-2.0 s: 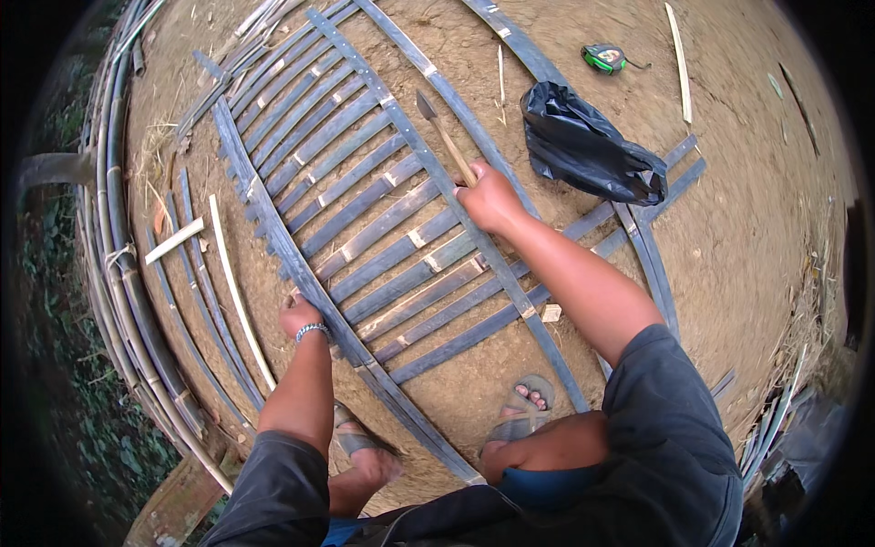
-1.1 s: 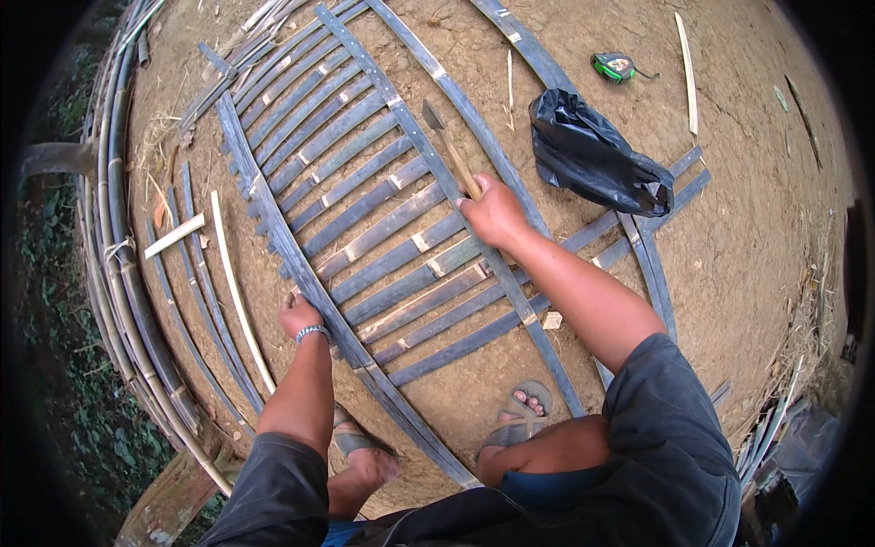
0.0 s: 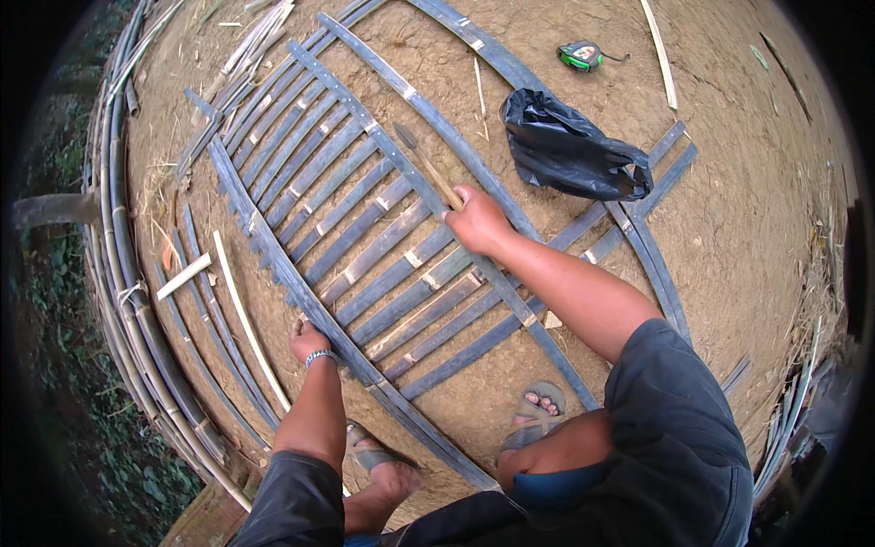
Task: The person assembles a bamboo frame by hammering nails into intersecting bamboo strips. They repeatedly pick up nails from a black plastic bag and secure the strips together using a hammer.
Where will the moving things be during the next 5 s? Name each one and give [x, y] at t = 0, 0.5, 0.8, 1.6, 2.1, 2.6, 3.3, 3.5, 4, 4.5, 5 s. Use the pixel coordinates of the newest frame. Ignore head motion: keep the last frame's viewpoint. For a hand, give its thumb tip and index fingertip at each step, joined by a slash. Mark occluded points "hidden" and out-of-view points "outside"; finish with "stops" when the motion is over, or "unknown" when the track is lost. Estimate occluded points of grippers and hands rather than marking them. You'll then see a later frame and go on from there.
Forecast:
wooden-handled hatchet hammer: [429, 168] [434, 166] [488, 150] [757, 256] [718, 361] [545, 233] [540, 182] [528, 193] [485, 191] [457, 245] [464, 247]
small metal nail: hidden hidden hidden hidden hidden [408, 216] [435, 208] [440, 204] [446, 203] stops
left hand: [305, 318]/[300, 319] [306, 316]/[301, 318] [290, 322]/[286, 328] [288, 231]/[296, 234] [303, 201]/[319, 195] [403, 221]/[404, 213] [438, 213]/[437, 209] stops
right hand: [444, 214]/[451, 195] [448, 213]/[455, 195] [492, 209]/[492, 196] [723, 292]/[726, 278] [679, 398]/[684, 383] [538, 279]/[538, 266] [541, 250]/[536, 238] [522, 263]/[516, 251] [453, 229]/[464, 228] [438, 281]/[466, 255] [443, 285]/[470, 255]

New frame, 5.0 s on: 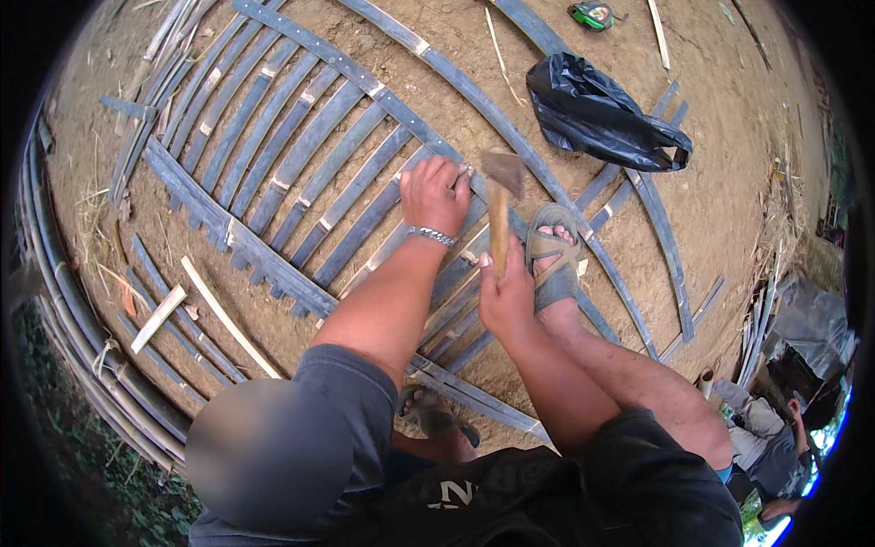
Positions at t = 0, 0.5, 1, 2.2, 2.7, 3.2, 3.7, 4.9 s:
wooden-handled hatchet hammer: [499, 216] [490, 217] [507, 221] [517, 218] [489, 211] [495, 215] [483, 207] [665, 258]
right hand: [484, 260]/[505, 224] [482, 258]/[502, 221] [487, 257]/[512, 223] [488, 258]/[513, 222] [479, 251]/[502, 219] [481, 249]/[500, 220] [484, 246]/[497, 214] [649, 292]/[654, 270]

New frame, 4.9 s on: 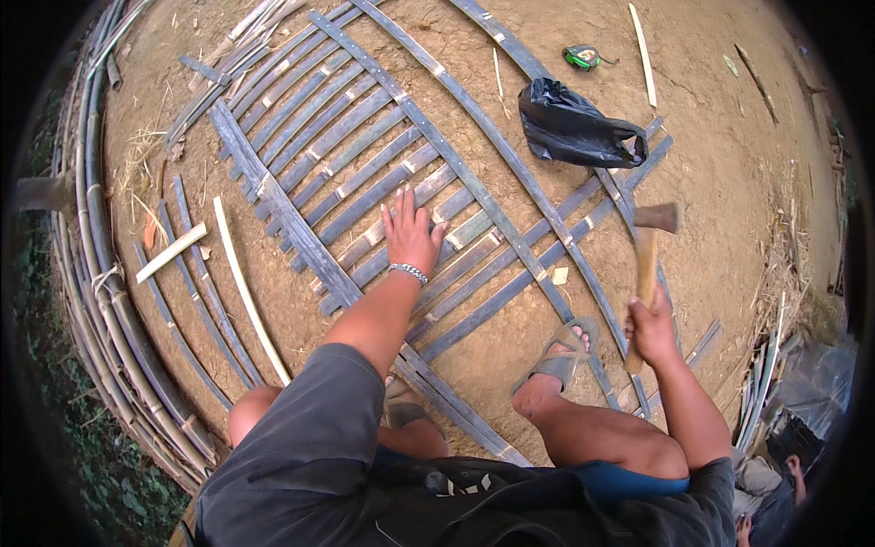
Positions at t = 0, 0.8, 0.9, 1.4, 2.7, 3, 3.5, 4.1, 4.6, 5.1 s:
wooden-handled hatchet hammer: [647, 267] [605, 244] [606, 260] [627, 285] [609, 277] [593, 272] [574, 258] [537, 235] [514, 231] [510, 233]
black plastic bag of nails: [577, 127] [577, 127] [577, 127] [550, 141] [568, 134] stops
small metal nail: hidden hidden hidden hidden [559, 127] [507, 245] [467, 218] hidden hidden hidden
left hand: [442, 225]/[425, 215] [441, 229]/[424, 208] [457, 207]/[446, 184] [550, 158]/[545, 156] [561, 125]/[551, 130] [510, 244]/[502, 249] [469, 219]/[465, 215] [430, 241]/[429, 234] [423, 240]/[424, 235] [420, 238]/[421, 235]
right hand: [631, 299]/[637, 282] [600, 284]/[604, 257] [606, 291]/[611, 262] [616, 315]/[621, 296] [601, 308]/[607, 287] [594, 312]/[596, 288] [580, 303]/[579, 271] [537, 273]/[538, 252] [514, 253]/[513, 240] [510, 259]/[511, 243]

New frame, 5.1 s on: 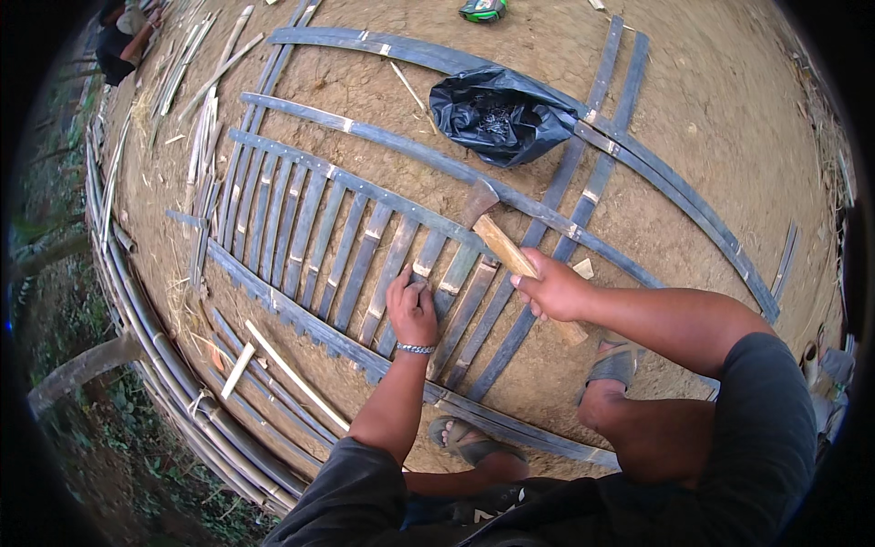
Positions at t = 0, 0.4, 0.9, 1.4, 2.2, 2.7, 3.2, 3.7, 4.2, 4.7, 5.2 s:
wooden-handled hatchet hammer: [506, 249] [506, 249] [505, 248] [505, 248] [505, 249] [508, 241] [513, 232] [503, 240] [495, 274] [487, 258] [494, 249]
small metal nail: hidden hidden hidden hidden hidden hidden [405, 222] [422, 221] [440, 222] stops
left hand: [424, 288]/[422, 287] [424, 286]/[422, 284] [424, 284]/[422, 284] [426, 283]/[423, 283] [427, 283]/[422, 282] [404, 230]/[401, 229] [409, 223]/[406, 221] [430, 220]/[426, 219] [444, 223]/[442, 221] [447, 224]/[444, 221] [451, 221]/[449, 217]
right hand: [512, 281]/[514, 255] [512, 282]/[514, 255] [511, 282]/[515, 255] [512, 281]/[514, 256] [511, 281]/[514, 253] [514, 277]/[517, 249] [517, 272]/[519, 245] [501, 284]/[508, 256] [494, 315]/[504, 285] [491, 298]/[503, 263] [497, 290]/[501, 246]

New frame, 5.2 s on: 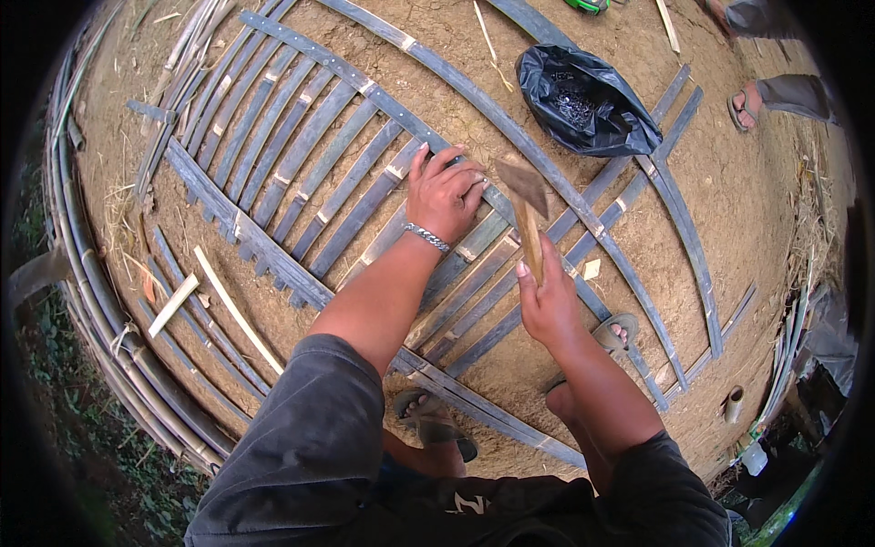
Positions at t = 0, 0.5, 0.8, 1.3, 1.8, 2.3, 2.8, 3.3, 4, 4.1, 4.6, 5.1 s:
wooden-handled hatchet hammer: [528, 227] [524, 222] [519, 223] [541, 168] [538, 168] [531, 218] [574, 251] [530, 215] [530, 229] [508, 222] [506, 212] [574, 210]
left hand: [481, 183]/[480, 179] [481, 184]/[479, 178] [482, 183]/[480, 177] [458, 180]/[471, 156] [459, 185]/[461, 146] [461, 192]/[466, 149] stops
right hand: [520, 269]/[535, 225] [519, 268]/[535, 237] [517, 268]/[532, 237] [513, 220]/[550, 181] [514, 218]/[548, 179] [524, 260]/[538, 223] [528, 270]/[542, 233] [517, 257]/[538, 229] [515, 265]/[526, 229] [516, 262]/[528, 226] [513, 255]/[525, 223] [553, 240]/[563, 221]

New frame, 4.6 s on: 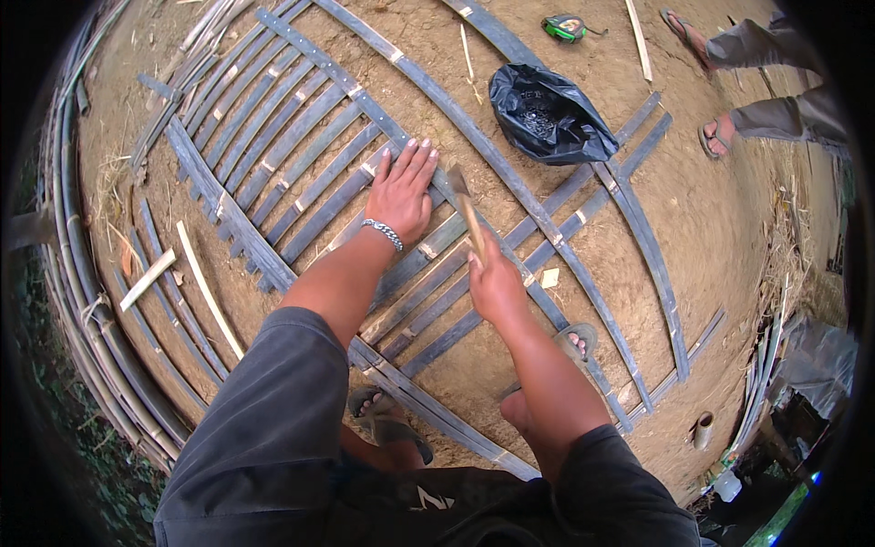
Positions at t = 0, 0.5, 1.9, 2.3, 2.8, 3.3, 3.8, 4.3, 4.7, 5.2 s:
wooden-handled hatchet hammer: [469, 217] [535, 222] [499, 191] [478, 172] stops
left hand: [422, 194]/[434, 151] [505, 127]/[506, 113] [400, 248]/[401, 239] [421, 265]/[408, 245] [424, 261]/[411, 244] [428, 258]/[415, 243] [427, 259]/[415, 243] [427, 258]/[415, 244] [427, 258]/[415, 244] [410, 255]/[411, 236]
right hand: [472, 258]/[487, 230] [514, 249]/[525, 233] [489, 236]/[508, 208] [468, 225]/[493, 195] stops

